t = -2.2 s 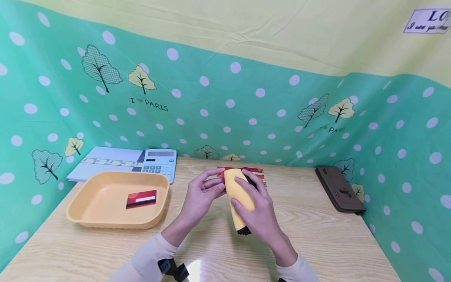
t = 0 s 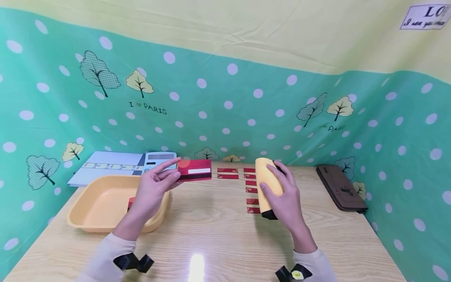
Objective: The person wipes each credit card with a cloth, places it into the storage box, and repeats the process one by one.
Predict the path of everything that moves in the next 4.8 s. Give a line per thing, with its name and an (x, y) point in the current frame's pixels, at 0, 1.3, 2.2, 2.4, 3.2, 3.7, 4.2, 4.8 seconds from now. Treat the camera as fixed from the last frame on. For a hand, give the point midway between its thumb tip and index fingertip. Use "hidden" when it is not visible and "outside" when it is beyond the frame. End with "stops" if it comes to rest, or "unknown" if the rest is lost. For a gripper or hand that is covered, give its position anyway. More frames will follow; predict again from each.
folded yellow and black cloth: (267, 187) (269, 187) (271, 187) (272, 187) (277, 186) (281, 184) stops
red credit card: (195, 170) (143, 191) (146, 199) stops
left hand: (175, 166) (126, 185) (124, 186) (134, 179) (208, 168) (214, 166) (216, 173) (218, 173)
right hand: (262, 176) (264, 175) (266, 175) (267, 175) (272, 173) (278, 171) stops

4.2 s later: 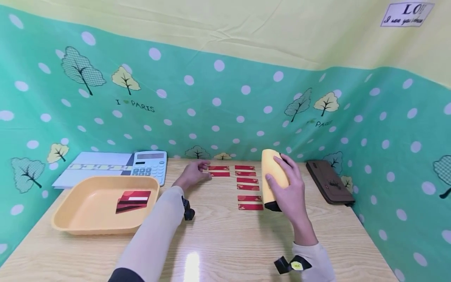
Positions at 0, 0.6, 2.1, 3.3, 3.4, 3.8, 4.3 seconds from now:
folded yellow and black cloth: (272, 179) (270, 179) (271, 179) (251, 185) (250, 186) (249, 186) (239, 191)
right hand: (268, 166) (267, 167) (268, 167) (246, 175) (245, 176) (242, 177) (233, 182)

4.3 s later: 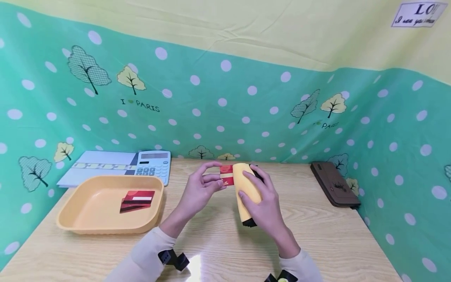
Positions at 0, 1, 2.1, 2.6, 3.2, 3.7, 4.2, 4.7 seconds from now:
folded yellow and black cloth: (245, 193) (241, 194) (262, 186) stops
right hand: (239, 184) (234, 185) (258, 175) stops

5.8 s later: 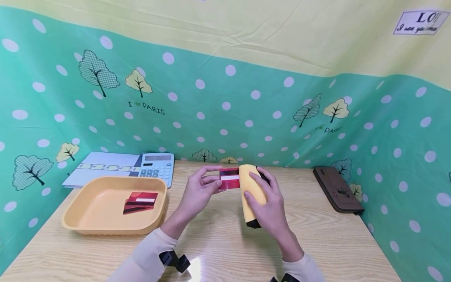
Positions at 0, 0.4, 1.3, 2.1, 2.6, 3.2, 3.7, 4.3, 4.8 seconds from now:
folded yellow and black cloth: (251, 194) (245, 197) (239, 200) (269, 184) (275, 182) (278, 182) stops
red credit card: (233, 179) (231, 180) (224, 181) (214, 173) (165, 179) (143, 193) stops
left hand: (219, 177) (222, 179) (223, 179) (197, 171) (145, 173) (124, 185) (125, 188) (125, 187) (122, 188)
right hand: (245, 185) (238, 189) (232, 191) (264, 172) (271, 170) (275, 170) stops

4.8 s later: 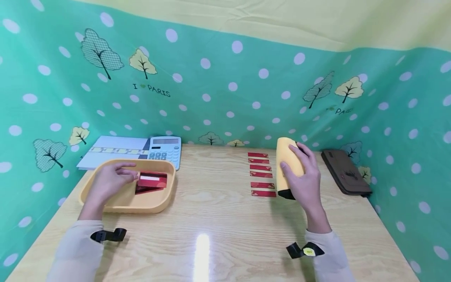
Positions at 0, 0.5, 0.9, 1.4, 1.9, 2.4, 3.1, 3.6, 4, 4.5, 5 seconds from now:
folded yellow and black cloth: (287, 167) (289, 166) (292, 167) (299, 165) (312, 165) (312, 165) (312, 166) (309, 166) (298, 166) (277, 170) (260, 177)
red credit card: (264, 190) (264, 190) (264, 190) (264, 190) (264, 190) (264, 190) (261, 193) (250, 188) (235, 168) (233, 165) (233, 162)
left hand: (131, 172) (156, 167) (208, 173) (243, 182) (253, 186) (255, 189) (252, 192) (240, 185) (223, 166) (218, 163) (217, 161)
right hand: (284, 155) (286, 155) (290, 154) (299, 152) (312, 151) unknown

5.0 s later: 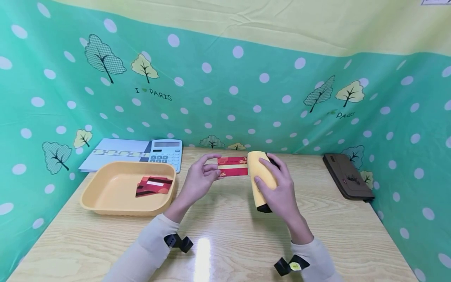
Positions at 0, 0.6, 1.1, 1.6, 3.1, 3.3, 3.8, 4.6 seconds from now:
folded yellow and black cloth: (260, 180) (254, 184) (246, 187) (242, 189) (276, 174) stops
left hand: (217, 164) (222, 166) (227, 170) (228, 170) (221, 168) stops
right hand: (255, 170) (247, 174) (239, 178) (234, 181) (273, 162) stops

